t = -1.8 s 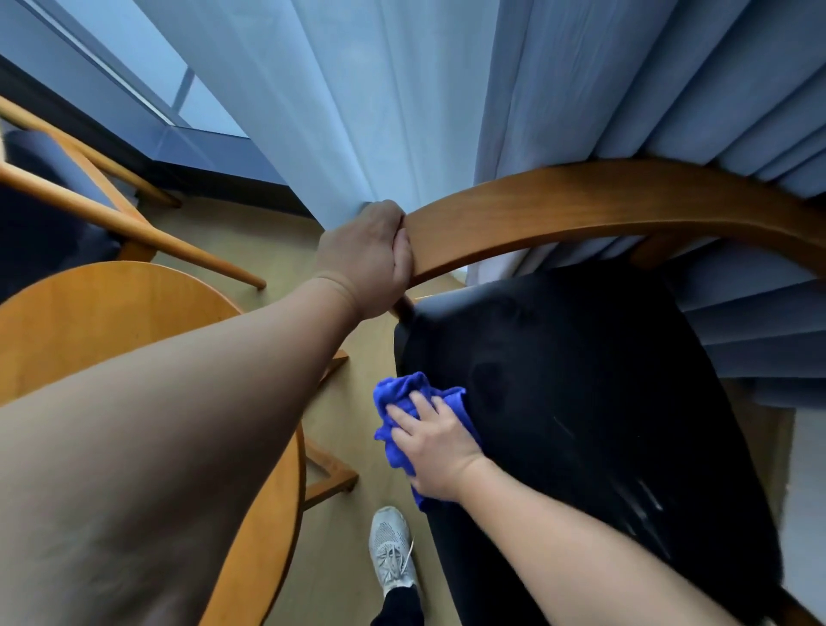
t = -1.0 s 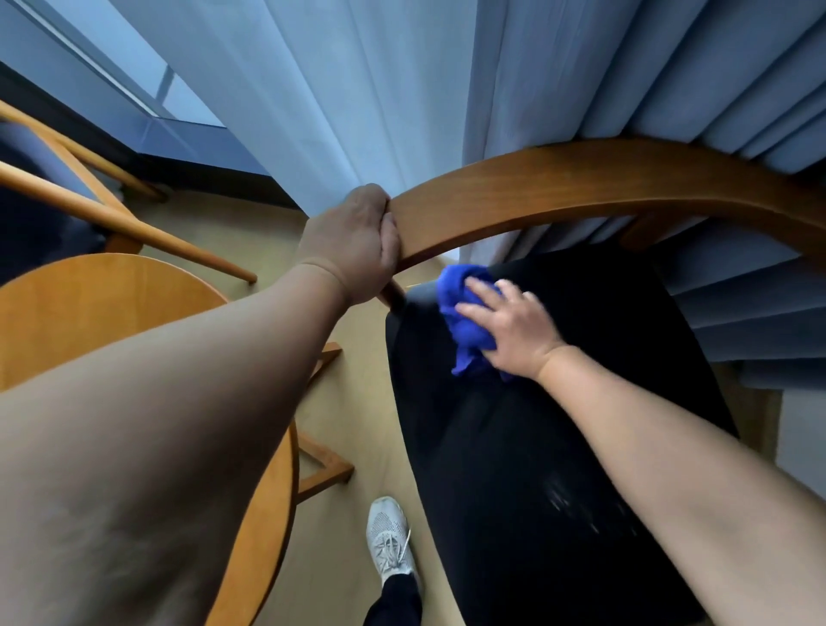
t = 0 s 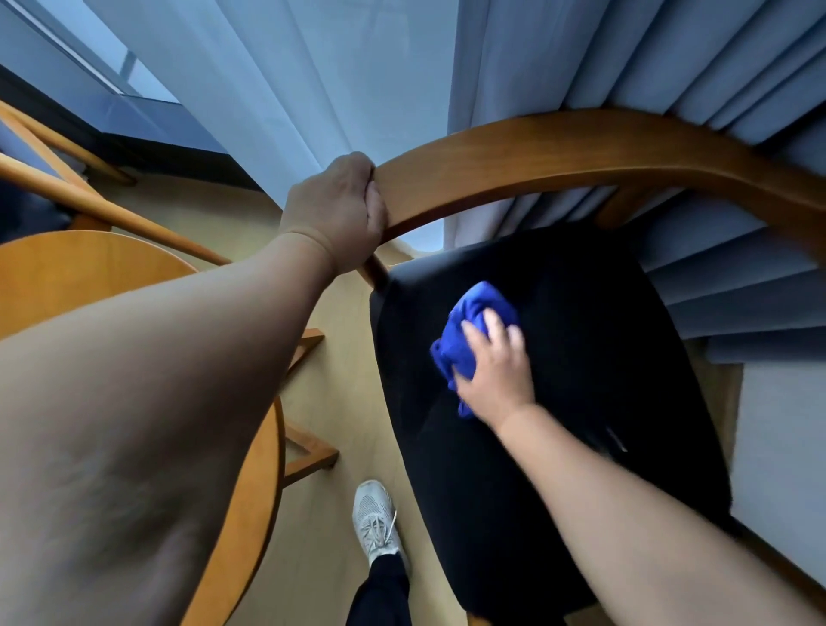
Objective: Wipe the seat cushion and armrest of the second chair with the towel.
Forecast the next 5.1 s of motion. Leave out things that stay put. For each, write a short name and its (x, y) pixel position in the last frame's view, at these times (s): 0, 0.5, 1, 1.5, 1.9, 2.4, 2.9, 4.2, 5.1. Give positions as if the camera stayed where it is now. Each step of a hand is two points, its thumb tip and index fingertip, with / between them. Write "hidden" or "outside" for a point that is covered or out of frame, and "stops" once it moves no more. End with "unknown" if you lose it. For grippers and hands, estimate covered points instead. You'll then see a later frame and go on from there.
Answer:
blue towel: (471, 341) (433, 434) (450, 409) (603, 323) (614, 303) (541, 280) (666, 334) (490, 444) (487, 429)
left hand: (371, 177)/(363, 177) (377, 180)/(364, 178) (376, 180)/(362, 179) (380, 181)/(364, 182) (376, 180)/(364, 180) (381, 179)/(367, 182) (382, 181)/(366, 186) (412, 212)/(413, 150) (423, 233)/(434, 169)
right hand: (453, 393)/(463, 341) (433, 510)/(424, 447) (479, 455)/(455, 416) (603, 348)/(618, 312) (600, 332)/(623, 299) (543, 303)/(542, 259) (652, 324)/(685, 312) (456, 495)/(475, 441) (475, 472)/(480, 414)

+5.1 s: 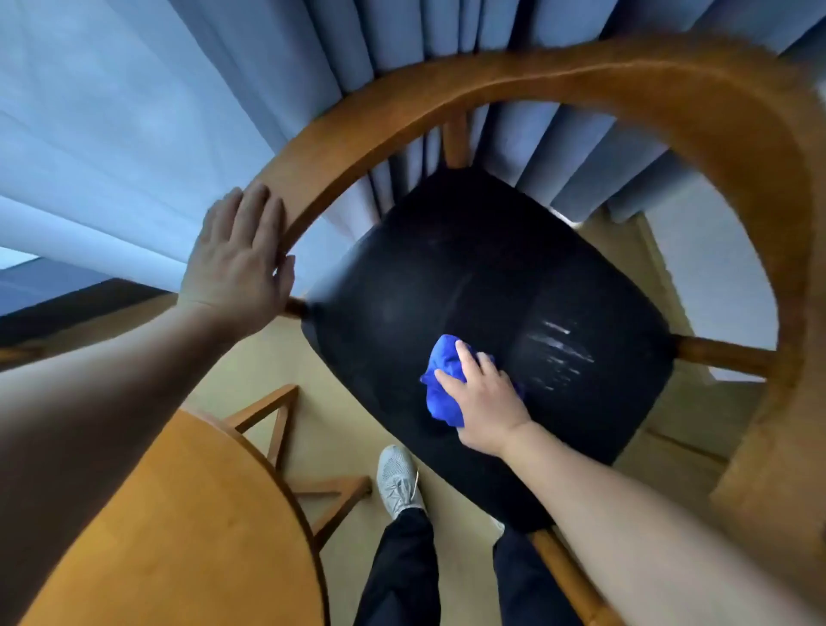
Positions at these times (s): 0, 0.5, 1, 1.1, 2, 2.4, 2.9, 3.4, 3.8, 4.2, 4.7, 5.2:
blue towel: (452, 379) (577, 283) (562, 286) (555, 296) (509, 401) (602, 289) (596, 295) (550, 405) (560, 404) (636, 321) (630, 365) (564, 450)
left hand: (291, 252)/(270, 196) (409, 377)/(431, 336) (405, 393)/(423, 359) (404, 396)/(421, 362) (400, 401)/(423, 366) (433, 378)/(454, 347) (440, 370)/(464, 339) (432, 376)/(462, 343) (446, 385)/(478, 351) (449, 367)/(477, 336) (443, 371)/(471, 339) (404, 398)/(434, 365)
right hand: (461, 419)/(440, 370) (570, 300)/(585, 252) (549, 308)/(563, 265) (542, 321)/(555, 278) (495, 433)/(510, 379) (593, 298)/(613, 266) (576, 309)/(606, 276) (527, 441)/(547, 398) (548, 414)/(580, 377) (622, 324)/(657, 301) (609, 368)/(647, 349) (533, 452)/(580, 436)

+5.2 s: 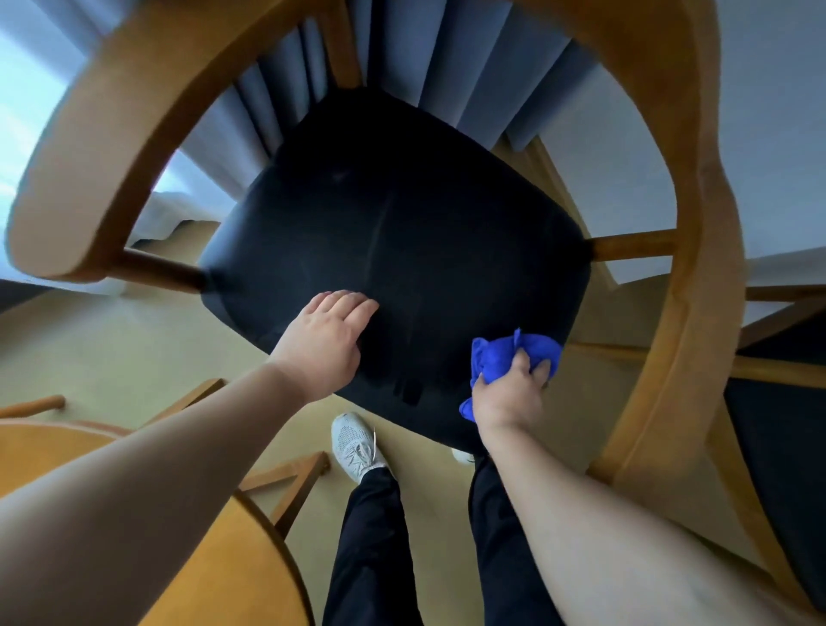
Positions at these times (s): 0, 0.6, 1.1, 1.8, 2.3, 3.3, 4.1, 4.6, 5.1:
blue towel: (508, 367) (508, 368) (474, 424) (294, 331) (395, 386) outside hidden (124, 437) (50, 213)
left hand: (341, 352)/(366, 309) (346, 425)/(361, 378) (302, 456)/(318, 405) (184, 469)/(189, 418) (225, 476)/(236, 429) unknown
right hand: (482, 376)/(520, 349) (479, 378)/(517, 348) (449, 454)/(472, 410) (290, 368)/(277, 327) (401, 428)/(387, 380) outside unknown

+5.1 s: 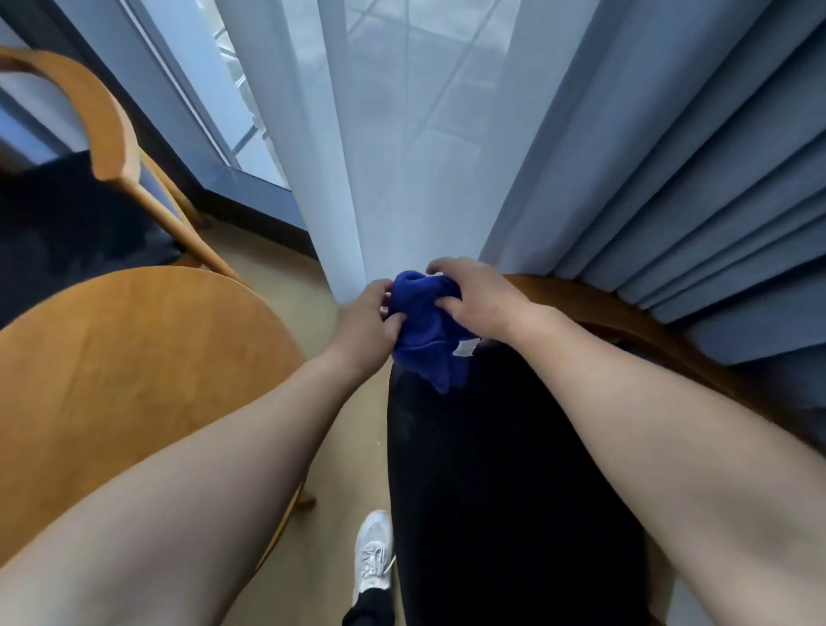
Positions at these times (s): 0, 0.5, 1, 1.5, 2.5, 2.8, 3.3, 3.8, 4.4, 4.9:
blue towel: (430, 328) (423, 320) (438, 309) (494, 306) (598, 326) (635, 346) (688, 383) (744, 429) (782, 480) (790, 525)
left hand: (402, 310)/(403, 284) (389, 288)/(385, 280) (371, 320)/(379, 307) (402, 336)/(414, 332) (496, 343)/(508, 341) (527, 350)/(540, 346) (583, 371)/(598, 367) (625, 400)/(639, 397) (656, 444)/(671, 445) (651, 459)/(667, 462)
right hand: (439, 295)/(424, 269) (405, 363)/(396, 272) (430, 328)/(404, 269) (486, 326)/(470, 266) (592, 345)/(588, 280) (632, 364)/(631, 299) (682, 396)/(684, 328) (726, 439)/(752, 365) (774, 479)/outside (774, 527)/outside

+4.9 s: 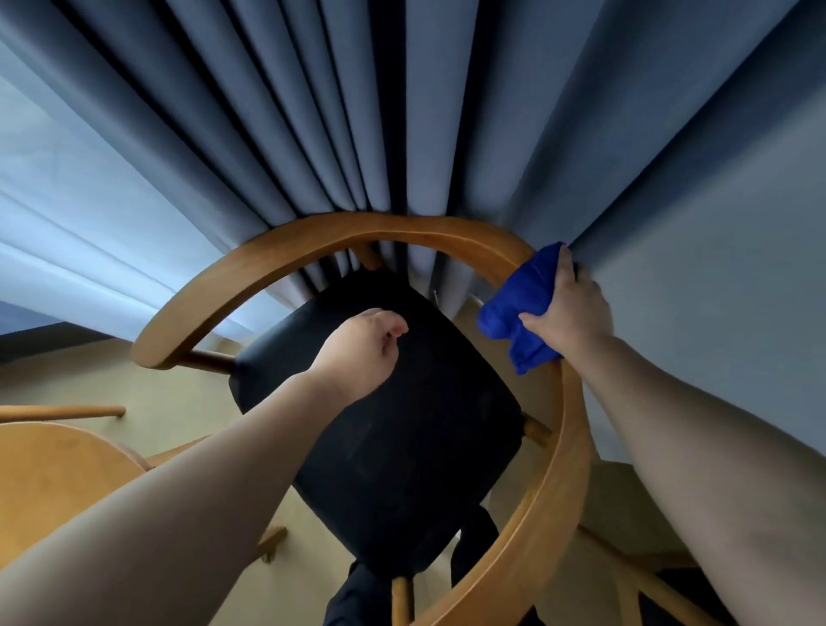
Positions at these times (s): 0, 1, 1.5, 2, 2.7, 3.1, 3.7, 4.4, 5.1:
blue towel: (527, 306) (550, 401) (545, 431) (531, 500) (460, 604) outside outside (502, 354) (440, 252)
left hand: (387, 334)/(405, 327) (419, 411)/(435, 406) (391, 465)/(408, 458) (352, 505)/(372, 502) (310, 561)/(334, 554) (302, 565)/(326, 562) (255, 533)/(286, 523) (300, 378)/(322, 366) (335, 359)/(352, 349)
right hand: (519, 315)/(565, 245) (527, 401)/(608, 362) (529, 429)/(605, 392) (501, 497)/(598, 481) (425, 602)/(534, 608) outside outside/(465, 614) (528, 378)/(478, 333) (439, 274)/(412, 258)

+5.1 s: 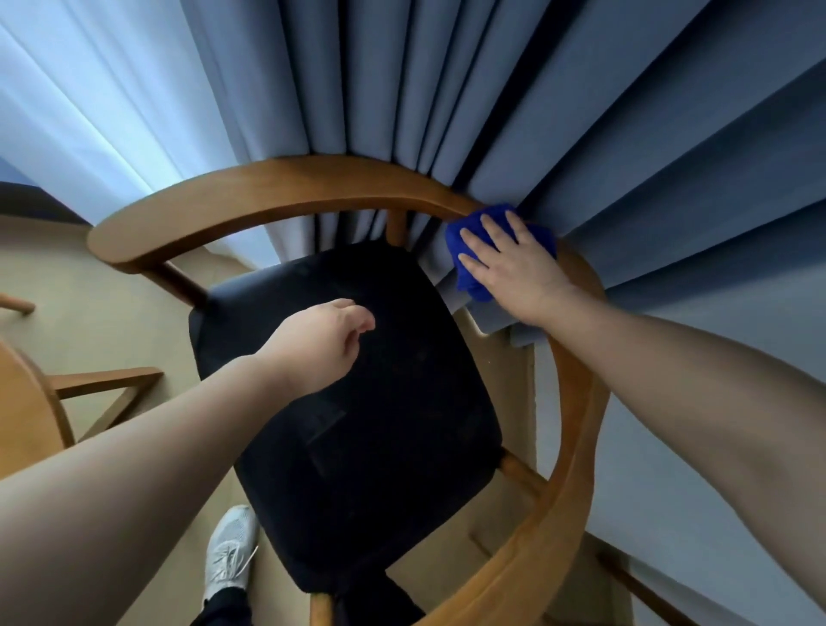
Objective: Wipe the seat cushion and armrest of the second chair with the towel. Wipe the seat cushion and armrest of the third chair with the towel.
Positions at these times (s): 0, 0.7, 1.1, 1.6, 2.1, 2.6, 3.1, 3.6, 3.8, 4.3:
blue towel: (496, 249) (548, 423) (536, 312) (511, 264) (581, 430) hidden hidden hidden hidden outside
left hand: (349, 332)/(370, 325) (359, 348)/(381, 343) (360, 334)/(381, 330) (354, 334)/(376, 328) (484, 417)/(482, 386) unknown
right hand: (487, 273)/(461, 246) (539, 443)/(534, 401) (530, 340)/(507, 295) (511, 301)/(480, 248) (586, 522)/(597, 381) unknown

